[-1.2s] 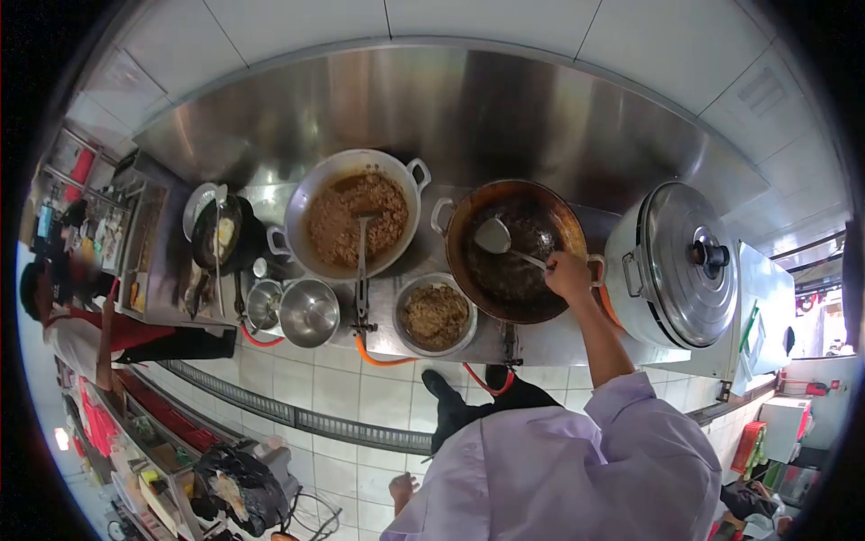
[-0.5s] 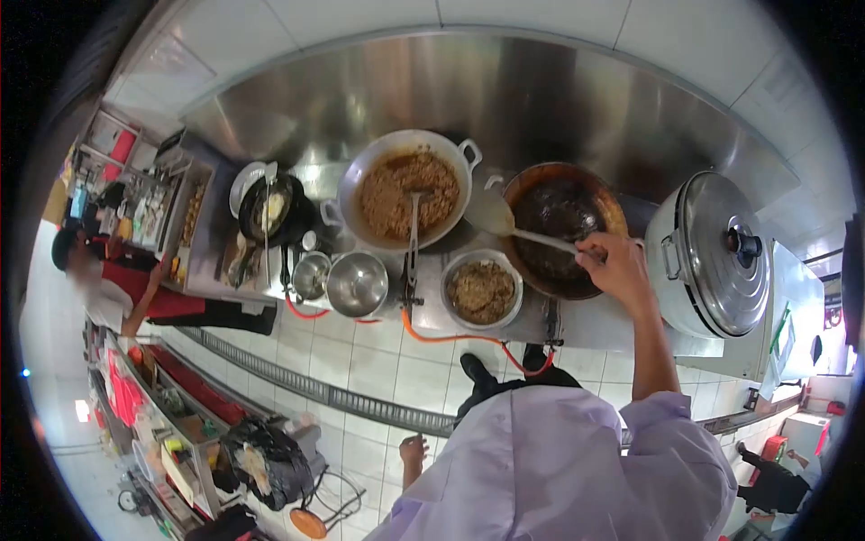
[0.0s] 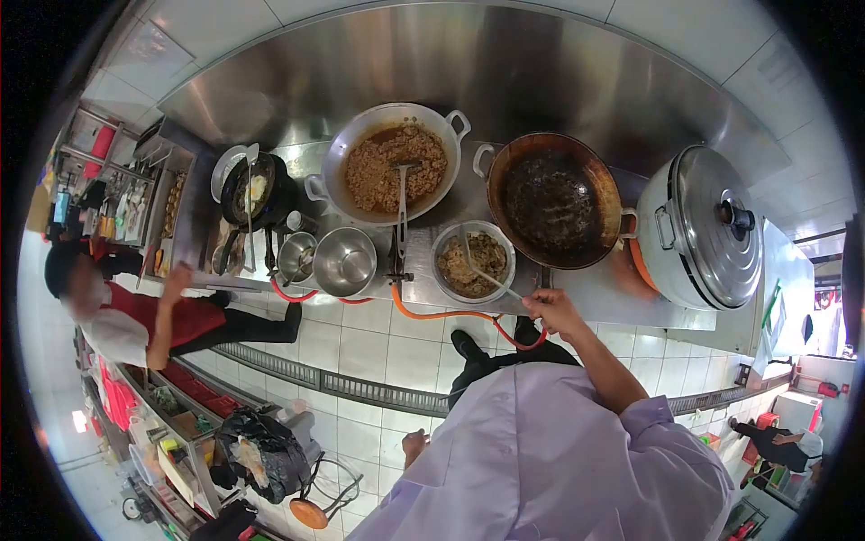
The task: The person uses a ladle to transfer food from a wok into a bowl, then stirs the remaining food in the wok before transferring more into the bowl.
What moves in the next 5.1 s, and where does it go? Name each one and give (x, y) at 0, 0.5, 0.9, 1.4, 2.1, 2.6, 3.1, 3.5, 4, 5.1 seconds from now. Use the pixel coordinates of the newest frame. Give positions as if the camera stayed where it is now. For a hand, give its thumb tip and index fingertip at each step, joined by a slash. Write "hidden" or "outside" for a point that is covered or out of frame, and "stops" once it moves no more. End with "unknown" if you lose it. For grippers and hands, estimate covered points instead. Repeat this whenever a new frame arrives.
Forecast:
long-handled metal spatula ladle: (489, 277) (502, 272) (619, 238) (545, 193) (493, 298) (491, 291) (492, 292) (487, 284) (493, 278) (491, 287)
left hand: (428, 432)/(426, 432) (415, 412)/(415, 412) (422, 425)/(419, 424) (424, 407)/(417, 405) (428, 349)/(428, 348) (461, 307)/(467, 309) (466, 305)/(472, 306) stops
right hand: (527, 301)/(529, 306) (551, 298)/(551, 299) (654, 240)/(656, 232) (582, 219)/(583, 214) (538, 311)/(541, 312) (523, 303)/(525, 300) (523, 304)/(524, 302) (523, 296)/(522, 295) (527, 296)/(529, 294) (527, 301)/(530, 301)

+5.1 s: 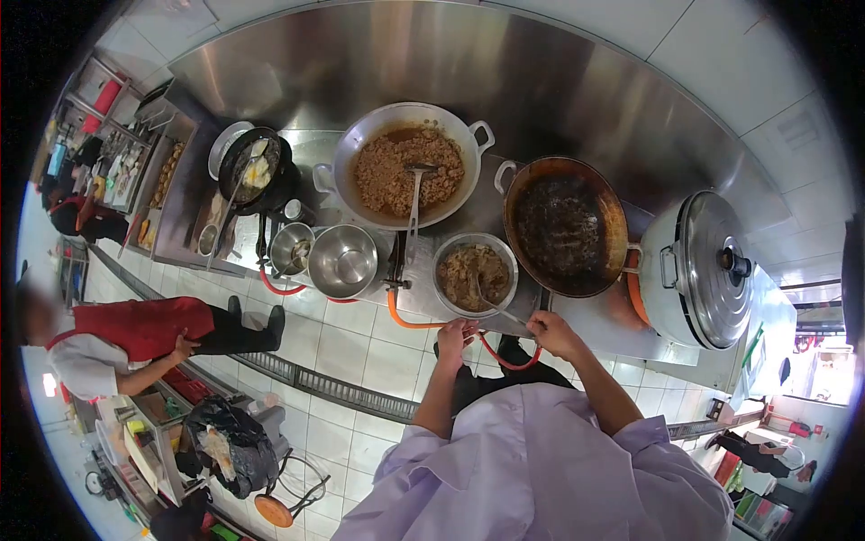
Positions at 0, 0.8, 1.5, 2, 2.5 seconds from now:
long-handled metal spatula ladle: (496, 307) (494, 298) (479, 300) (491, 281) (476, 294)
right hand: (532, 324)/(534, 324) (526, 314)/(527, 311) (511, 314)/(514, 313) (519, 298)/(521, 298) (510, 307)/(512, 307)

